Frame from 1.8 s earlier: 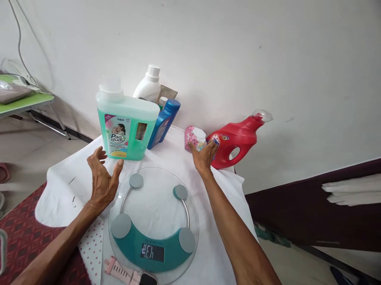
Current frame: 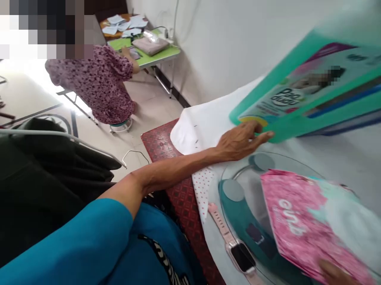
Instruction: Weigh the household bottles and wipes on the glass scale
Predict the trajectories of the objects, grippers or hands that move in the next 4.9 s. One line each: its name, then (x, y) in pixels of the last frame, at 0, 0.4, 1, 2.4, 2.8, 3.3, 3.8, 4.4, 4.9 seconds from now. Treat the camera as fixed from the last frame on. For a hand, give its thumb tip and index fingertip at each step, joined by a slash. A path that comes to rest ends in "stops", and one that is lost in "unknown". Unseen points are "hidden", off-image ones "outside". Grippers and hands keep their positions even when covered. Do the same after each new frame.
pink pack of wipes: hidden (325, 229) (325, 229) (380, 144) (373, 139) stops
left hand: (267, 132)/(257, 138) (265, 134)/(261, 137) (277, 134)/(263, 137) (275, 130)/(262, 133) (282, 131)/(265, 132) (288, 132)/(268, 135) (288, 132)/(267, 135) (267, 132)/(258, 135) (273, 133)/(259, 134)

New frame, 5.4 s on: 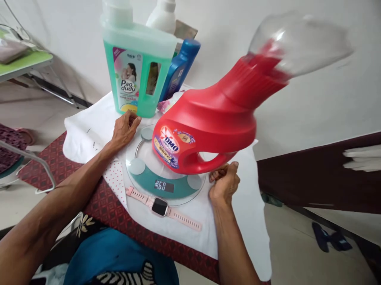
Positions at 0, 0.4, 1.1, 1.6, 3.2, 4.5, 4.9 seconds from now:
pink pack of wipes: (168, 103) (168, 103) (168, 103) (168, 103) (168, 103) (182, 107) (180, 122)
red OMO detergent bottle: (211, 127) (211, 127) (211, 127) (209, 122) (253, 92) stops
right hand: (238, 160)/(217, 172) (232, 159)/(219, 175) (228, 160)/(217, 176) (238, 146)/(214, 160) (286, 65)/(281, 82) (174, 110)/(198, 101) unknown

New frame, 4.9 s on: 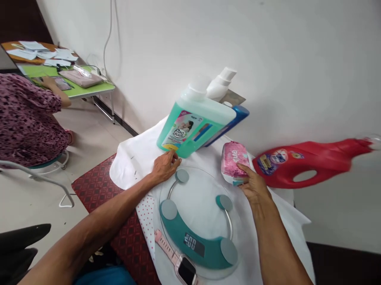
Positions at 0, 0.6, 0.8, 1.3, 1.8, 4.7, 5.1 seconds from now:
pink pack of wipes: (216, 170) (208, 200) (209, 201) (209, 201) (209, 201) (219, 204) (213, 202)
left hand: (178, 160)/(177, 160) (178, 160)/(177, 160) (178, 160)/(177, 160) (182, 159)/(178, 159) (181, 159)/(178, 159) (197, 174)/(189, 175) (193, 166)/(187, 173)

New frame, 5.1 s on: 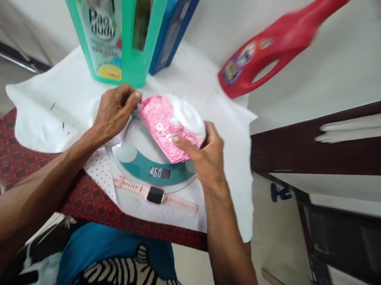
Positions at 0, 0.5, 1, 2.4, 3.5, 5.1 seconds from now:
pink pack of wipes: (173, 127) (241, 101) (227, 74) stops
blue plastic bottle: (174, 33) (174, 33) (174, 33) hidden (225, 105) (211, 101)
left hand: (140, 91)/(137, 104) (139, 96)/(137, 107) (140, 99)/(139, 107) (143, 101)/(144, 99) (145, 102)/(145, 101) (143, 99)/(144, 98)
right hand: (176, 135)/(188, 124) (237, 108)/(252, 111) (226, 94)/(263, 84) unknown

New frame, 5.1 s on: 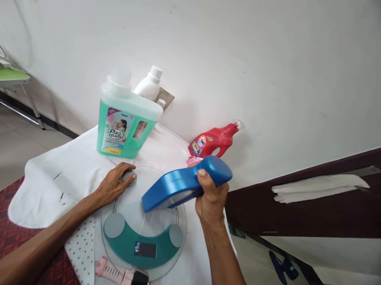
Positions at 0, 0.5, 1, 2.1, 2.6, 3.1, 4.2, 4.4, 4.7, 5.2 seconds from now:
green Paodudu detergent bottle: (125, 120) (125, 120) (125, 120) (173, 118) (193, 174) (192, 178) (192, 178) (192, 178) (192, 178) (183, 177)
blue plastic bottle: (182, 186) (194, 134) (191, 135) stops
left hand: (136, 174)/(136, 170) (136, 173)/(137, 170) (136, 173)/(138, 169) (133, 176)/(136, 171) (127, 172)/(135, 172) (130, 173)/(135, 172) (132, 174)/(136, 171) (132, 174)/(136, 171) stops
right hand: (204, 167)/(200, 169) (204, 117)/(213, 127) (200, 116)/(210, 126) (182, 116)/(192, 137) (221, 192)/(223, 210) unknown

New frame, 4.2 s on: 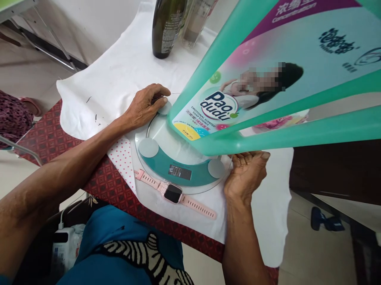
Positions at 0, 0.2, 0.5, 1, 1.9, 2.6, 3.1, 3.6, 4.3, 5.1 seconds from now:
green Paodudu detergent bottle: (277, 83) (277, 83) (277, 83) (264, 75) (375, 104) (334, 54) (312, 26) stops
dark olive pump bottle: (168, 25) (168, 25) (168, 25) (168, 25) (168, 25) (168, 25) (168, 25) (170, 22) (249, 109) (247, 111)
right hand: (272, 151)/(243, 146) (268, 151)/(243, 146) (312, 149)/(272, 139) unknown

